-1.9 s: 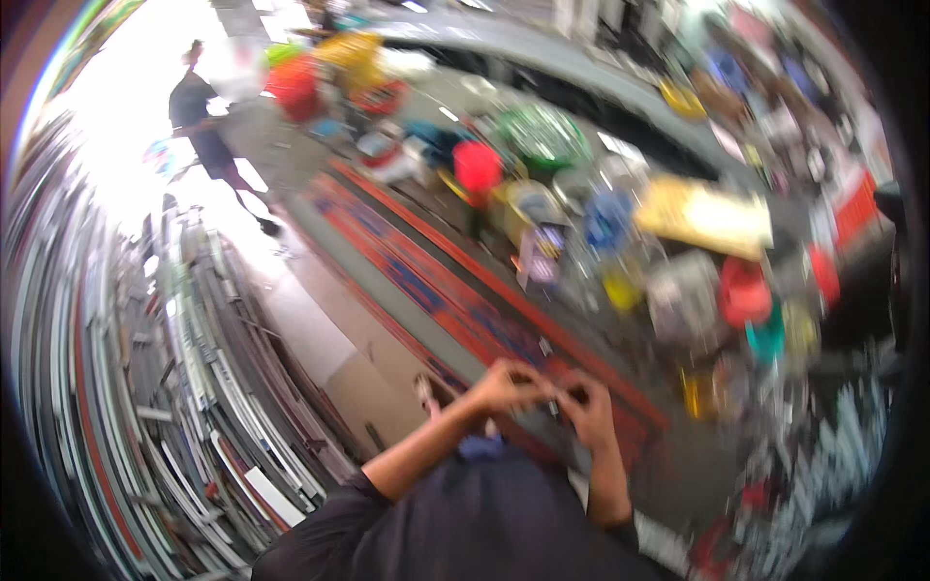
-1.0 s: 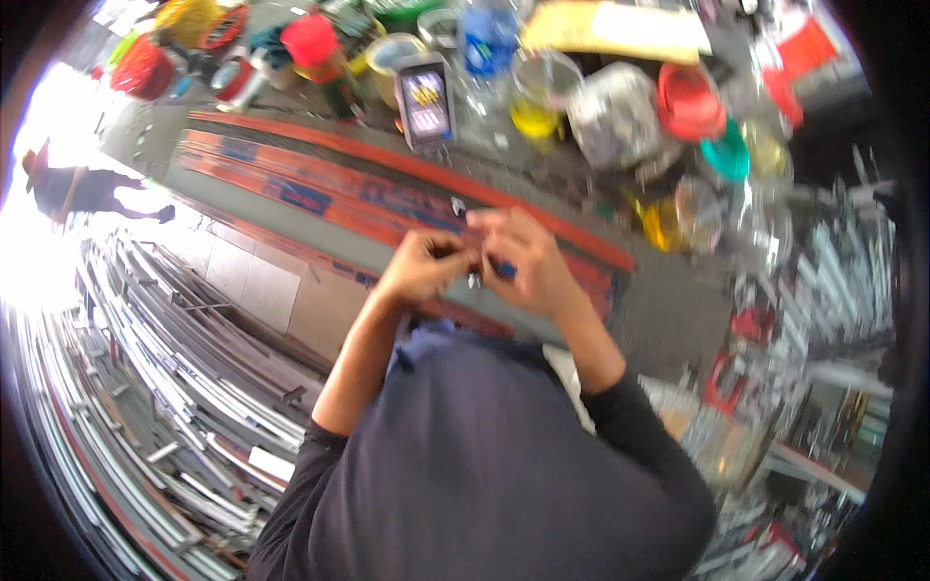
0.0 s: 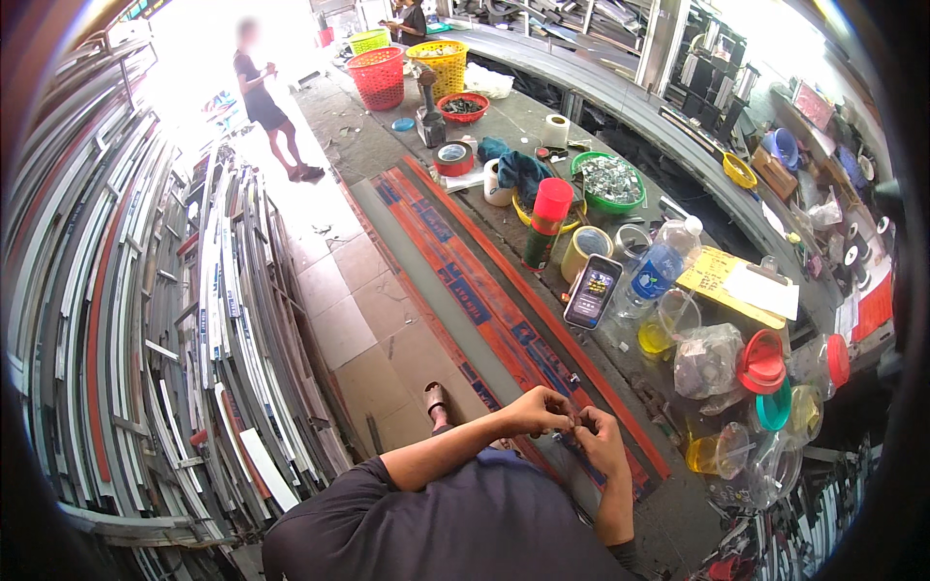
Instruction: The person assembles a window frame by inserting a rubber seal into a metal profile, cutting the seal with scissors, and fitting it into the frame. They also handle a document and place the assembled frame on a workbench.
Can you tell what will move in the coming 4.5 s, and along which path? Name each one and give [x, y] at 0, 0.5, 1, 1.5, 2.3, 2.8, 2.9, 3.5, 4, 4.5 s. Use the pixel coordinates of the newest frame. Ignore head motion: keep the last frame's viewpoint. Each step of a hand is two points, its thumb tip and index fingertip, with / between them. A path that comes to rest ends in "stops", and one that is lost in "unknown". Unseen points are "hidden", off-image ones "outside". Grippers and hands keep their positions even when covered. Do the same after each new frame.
thin wire cord: hidden [570, 429] [576, 417] [574, 419] [563, 422] [572, 424] [570, 423] [578, 430] [568, 459] [566, 465]
small metal clip: hidden hidden [556, 436] [557, 434] [556, 435] [559, 433] [561, 431] [568, 429] stops
left hand: [568, 424]/[568, 426] [572, 429]/[569, 431] [570, 412]/[568, 418] [566, 421]/[564, 419] [560, 427]/[555, 427] [571, 417]/[562, 420] [571, 417]/[564, 418] [574, 422]/[578, 420] [579, 412]/[589, 392] [535, 464]/[548, 454]
right hand: [575, 429]/[575, 429] [579, 425]/[576, 429] [577, 419]/[585, 419] [571, 423]/[578, 420] [567, 433]/[571, 432] [583, 430]/[582, 439] [583, 430]/[584, 441] [590, 438]/[592, 446] [612, 449]/[618, 446] [590, 540]/[610, 528]

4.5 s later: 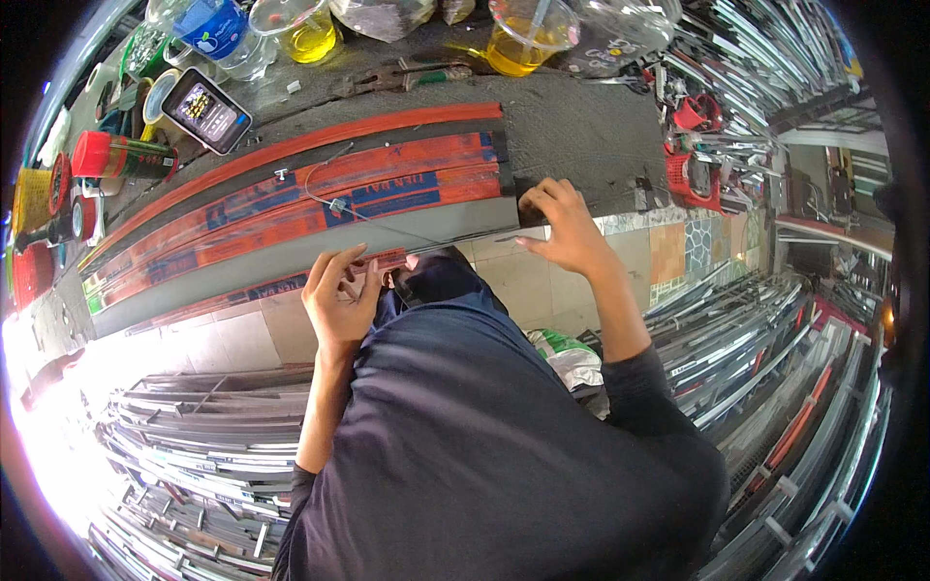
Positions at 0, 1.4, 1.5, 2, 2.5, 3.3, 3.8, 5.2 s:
thin wire cord: [392, 228] [592, 200] [596, 195] [581, 166] [571, 149] [584, 188] [584, 181] [558, 208]
small metal clip: [337, 206] [337, 206] [354, 210] [542, 289] [518, 263] [438, 221] [492, 206] [447, 234]
left hand: [370, 265]/[362, 246] [530, 258]/[528, 250] [530, 256]/[528, 247] [543, 243]/[542, 231] [521, 238]/[520, 229] [484, 238]/[473, 234] [527, 221]/[515, 215] [379, 266]/[378, 245]
right hand: [523, 236]/[525, 208] [715, 180]/[713, 176] [734, 174]/[732, 170] [831, 162]/[827, 152] [823, 141]/[819, 130] [728, 161]/[725, 160] [712, 154]/[712, 151] [456, 246]/[450, 232]

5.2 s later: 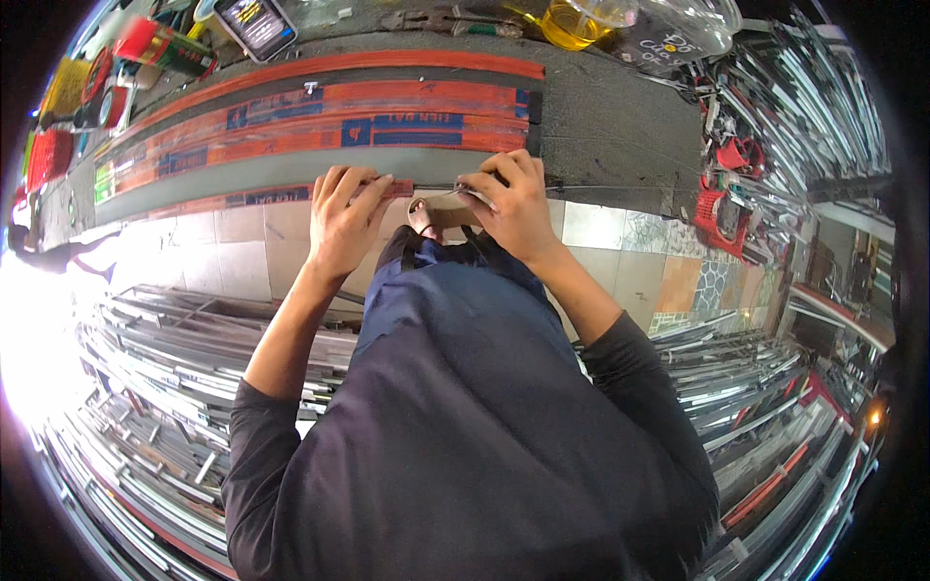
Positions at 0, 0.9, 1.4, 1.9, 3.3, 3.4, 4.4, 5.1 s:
red metal profile with grey strip: [288, 180] [289, 179] [291, 180] [298, 174] [302, 180] [303, 179] [280, 184] [256, 188]
thin wire cord: [581, 187] [634, 188] [634, 188] [634, 188] [603, 185] [601, 186] hidden hidden
small metal clip: [462, 186] [463, 188] [463, 183] [463, 183] [441, 183] [440, 183] hidden [471, 181]
left hand: [384, 201]/[389, 178] [383, 203]/[388, 180] [386, 198]/[395, 189] [410, 207]/[422, 189] [403, 204]/[416, 180] [402, 203]/[415, 179] [418, 213]/[422, 193] [443, 194]/[442, 179]
right hand: [468, 199]/[465, 182] [468, 203]/[469, 178] [529, 171]/[546, 181] [526, 174]/[544, 188] [449, 181]/[459, 162] [448, 178]/[461, 162] [466, 197]/[481, 169] [482, 189]/[487, 176]

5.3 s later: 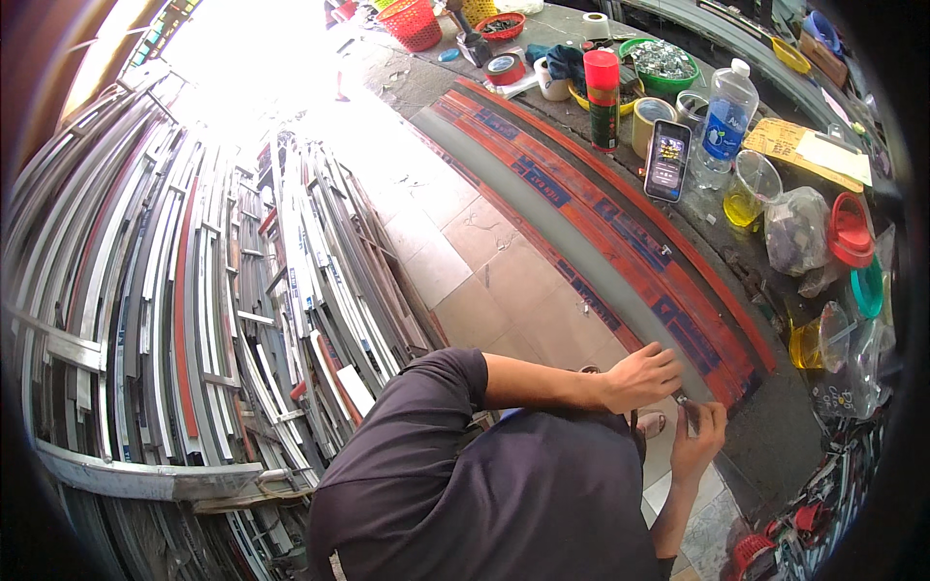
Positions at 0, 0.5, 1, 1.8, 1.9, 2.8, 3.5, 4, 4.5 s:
red metal profile with grey strip: [573, 256] [572, 261] [586, 274] [612, 298] [613, 299] [612, 297] [605, 297] [610, 295] [612, 290]
thin wire cord: hidden hidden hidden [728, 458] [728, 458] [729, 460] [725, 459] [677, 420] [672, 416]
right hand: [683, 410]/[691, 408] [679, 409]/[686, 406] [676, 405]/[683, 403] [666, 402]/[673, 395] [665, 402]/[672, 396] [667, 393]/[675, 401] [665, 394]/[669, 397] [690, 436]/[687, 445] [682, 436]/[673, 446]

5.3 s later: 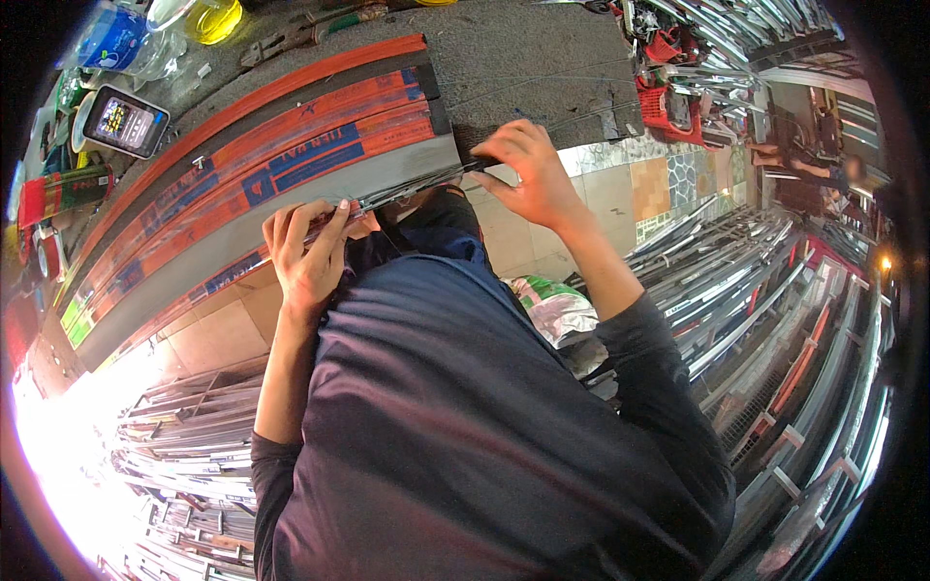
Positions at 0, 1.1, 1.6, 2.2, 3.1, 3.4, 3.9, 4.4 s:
red metal profile with grey strip: [232, 256] [243, 242] [230, 254] [226, 255] [202, 272] [197, 268] [194, 269] [203, 269]
thin wire cord: [429, 177] hidden [471, 156] [411, 184] hidden hidden hidden hidden
left hand: [349, 228]/[346, 203] [338, 224]/[342, 202] [340, 226]/[341, 204] [355, 219]/[353, 202] [355, 193]/[340, 187] [345, 188]/[327, 188] [341, 195]/[337, 175] [343, 186]/[337, 164]
right hand: [478, 178]/[479, 154] [473, 167]/[482, 143] [488, 136]/[501, 98] [450, 178]/[474, 156] [393, 188]/[384, 153] [381, 187]/[377, 161] [365, 176]/[363, 162] [377, 172]/[371, 161]

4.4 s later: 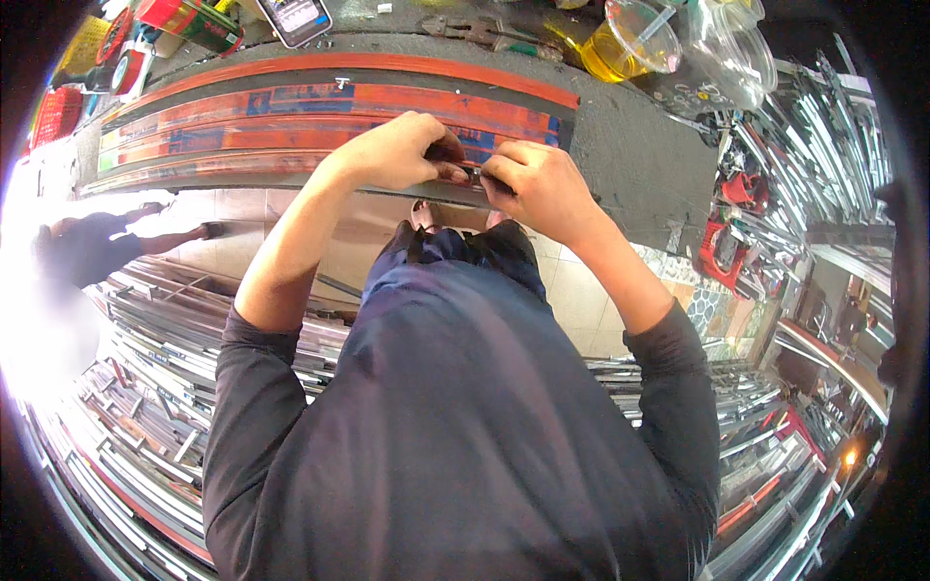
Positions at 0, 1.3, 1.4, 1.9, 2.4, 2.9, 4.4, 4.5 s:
red metal profile with grey strip: [291, 174] [265, 166] [266, 169] [296, 170] [305, 162] [311, 165] [343, 160] [343, 160]
left hand: [455, 179]/[455, 159] [464, 169]/[473, 156] [467, 173]/[474, 158] [464, 187]/[469, 165] [468, 183]/[473, 157] [456, 194]/[472, 171] [474, 200]/[493, 171] [475, 201]/[494, 171]
right hand: [489, 185]/[490, 173] [516, 177]/[509, 164] [514, 180]/[504, 166] [503, 201]/[499, 177] [557, 196]/[552, 177] [594, 195]/[606, 198] [518, 197]/[523, 180] [516, 200]/[521, 182]

